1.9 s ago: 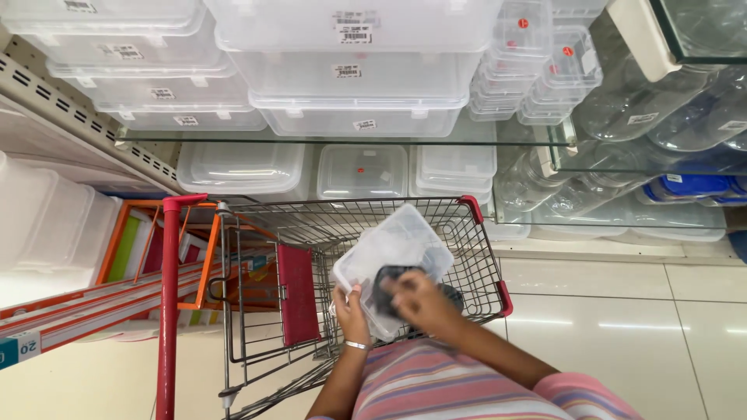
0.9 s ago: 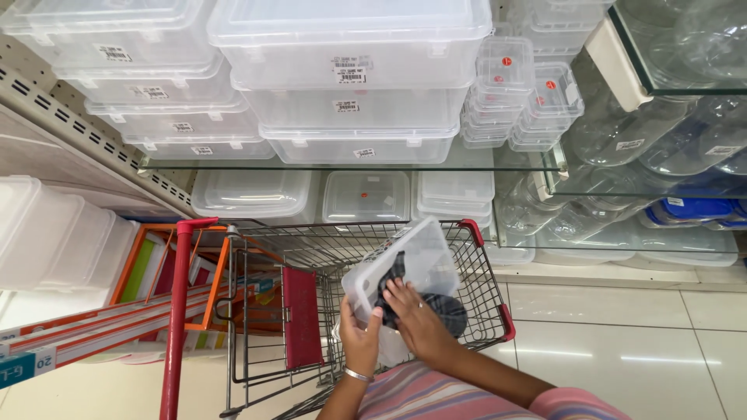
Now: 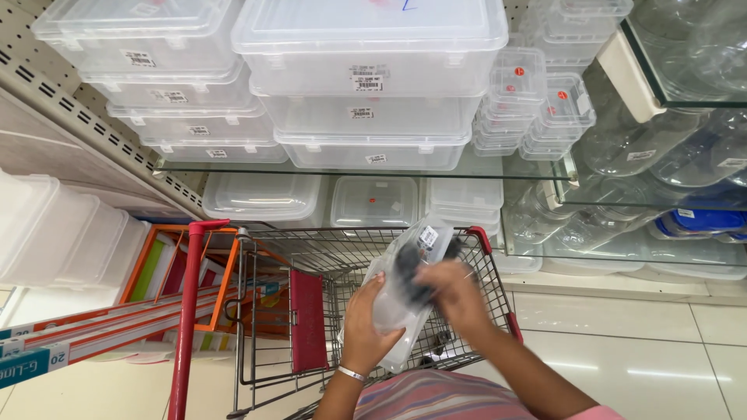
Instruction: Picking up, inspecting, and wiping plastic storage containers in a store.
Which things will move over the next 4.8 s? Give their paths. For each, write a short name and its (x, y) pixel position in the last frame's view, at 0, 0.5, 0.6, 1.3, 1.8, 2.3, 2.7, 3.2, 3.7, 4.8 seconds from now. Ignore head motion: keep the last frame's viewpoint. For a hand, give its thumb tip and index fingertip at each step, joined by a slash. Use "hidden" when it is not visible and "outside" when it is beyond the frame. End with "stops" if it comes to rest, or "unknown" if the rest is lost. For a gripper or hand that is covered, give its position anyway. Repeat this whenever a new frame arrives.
dark plaid cloth: (423, 266) (449, 293) (446, 284) (459, 290) (444, 277) (416, 304) (424, 277) (420, 297) (418, 334) hidden
clear divided plastic container: (409, 275) (408, 278) (417, 282) (380, 290) (392, 297) (388, 268) (380, 277) (368, 282) (373, 278) outside
left hand: (403, 326)/(381, 278) (397, 335)/(379, 289) (393, 336)/(375, 291) (312, 288)/(323, 267) (336, 298)/(363, 288) (350, 307)/(374, 293) (387, 306)/(412, 306) (378, 315)/(407, 319) (333, 316)/(339, 309) outside
right hand: (443, 284)/(430, 271) (422, 305)/(396, 298) (429, 294)/(405, 286) (455, 280)/(445, 264) (437, 248)/(428, 237) (401, 326)/(391, 313) (407, 294)/(395, 276) (408, 250)/(405, 232) (420, 276)/(412, 264) outside

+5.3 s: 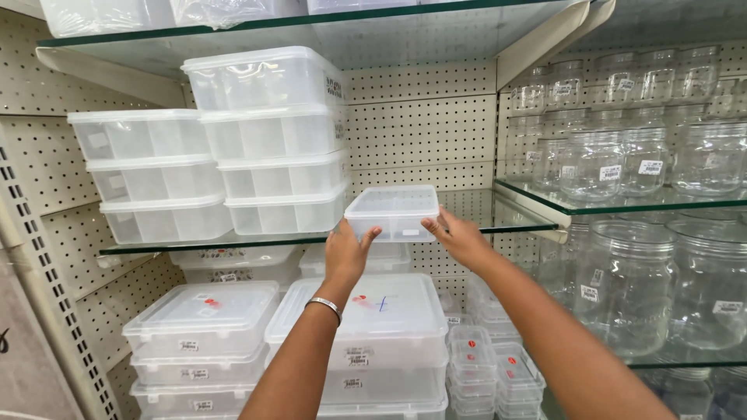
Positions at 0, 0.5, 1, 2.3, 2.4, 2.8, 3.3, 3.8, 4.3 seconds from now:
left hand: (383, 227)/(350, 218) (377, 230)/(345, 219) (370, 240)/(335, 219) outside outside outside outside outside outside
right hand: (425, 218)/(440, 209) (415, 218)/(425, 191) (416, 246)/(435, 208) outside outside outside outside outside outside

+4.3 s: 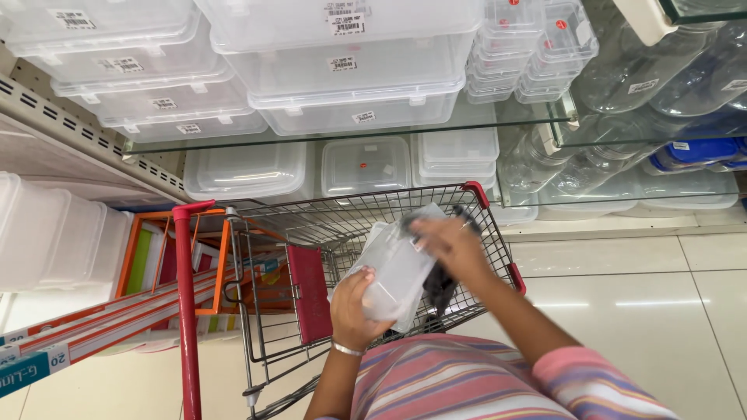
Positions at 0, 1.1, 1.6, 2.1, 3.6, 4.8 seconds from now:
dark plaid cloth: (444, 262) (450, 260) (435, 240) (420, 272) (401, 255) (401, 255)
clear divided plastic container: (403, 266) (369, 254) (392, 257) (390, 257) (402, 134) outside
left hand: (404, 308)/(370, 273) (315, 262)/(342, 249) (365, 272)/(387, 263) (382, 286)/(395, 280) (332, 240)/(284, 140) outside
right hand: (418, 253)/(411, 235) (432, 238)/(419, 220) (423, 202)/(416, 189) (396, 273)/(382, 255) (490, 201)/(526, 141) outside

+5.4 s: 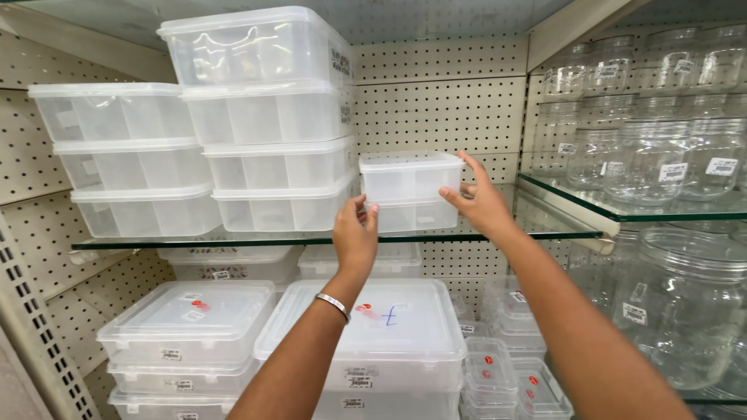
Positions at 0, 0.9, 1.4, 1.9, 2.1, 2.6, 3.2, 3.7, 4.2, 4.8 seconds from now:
clear divided plastic container: (413, 215) (545, 206) (536, 204) hidden hidden hidden hidden hidden hidden hidden
clear divided plastic container: (411, 177) (545, 169) (537, 170) hidden hidden hidden hidden hidden hidden hidden
left hand: (375, 206)/(363, 198) (503, 194)/(488, 191) (537, 318)/(531, 292) outside outside outside outside outside outside outside
right hand: (439, 191)/(463, 154) (576, 190)/(614, 144) (557, 275)/(565, 251) outside outside outside outside outside outside outside

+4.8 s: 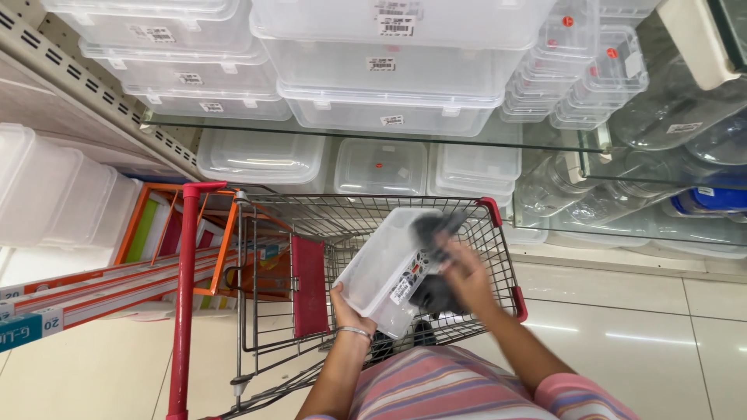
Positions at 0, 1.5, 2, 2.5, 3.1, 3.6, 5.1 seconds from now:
dark plaid cloth: (438, 262) (443, 245) (422, 244) (465, 244) (463, 285) (442, 295) hidden
clear divided plastic container: (388, 271) (412, 281) (413, 267) (397, 268) (403, 274) (386, 262) hidden
left hand: (339, 281)/(363, 267) (414, 289)/(401, 249) (416, 290)/(394, 244) (368, 265)/(340, 227) (360, 241)/(333, 219) (357, 242)/(324, 221) unknown
right hand: (445, 271)/(441, 241) (456, 220)/(449, 218) (424, 253)/(427, 233) (454, 213)/(456, 193) (419, 247)/(418, 229) (397, 253)/(389, 231) unknown

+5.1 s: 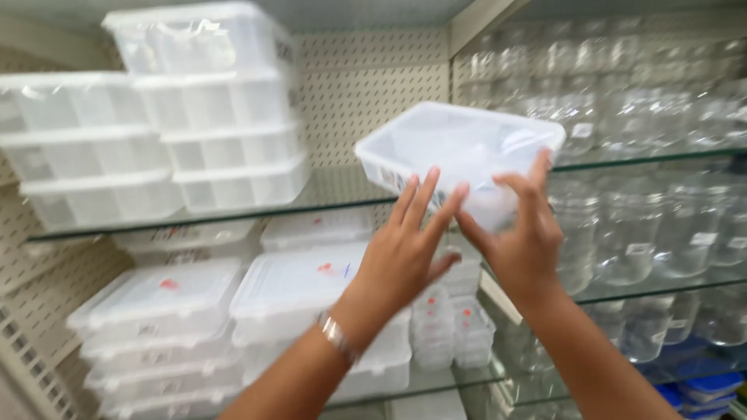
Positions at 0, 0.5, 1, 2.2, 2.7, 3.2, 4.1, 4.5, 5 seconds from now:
clear divided plastic container: (461, 157) (463, 109) (450, 98) (438, 91) hidden hidden hidden hidden hidden
left hand: (455, 262)/(459, 187) (430, 116)/(420, 82) (421, 116)/(398, 97) (417, 275)/(432, 244) outside outside outside outside outside
right hand: (456, 214)/(502, 178) (442, 116)/(457, 80) (477, 110)/(491, 80) (429, 280)/(428, 258) outside outside outside outside outside

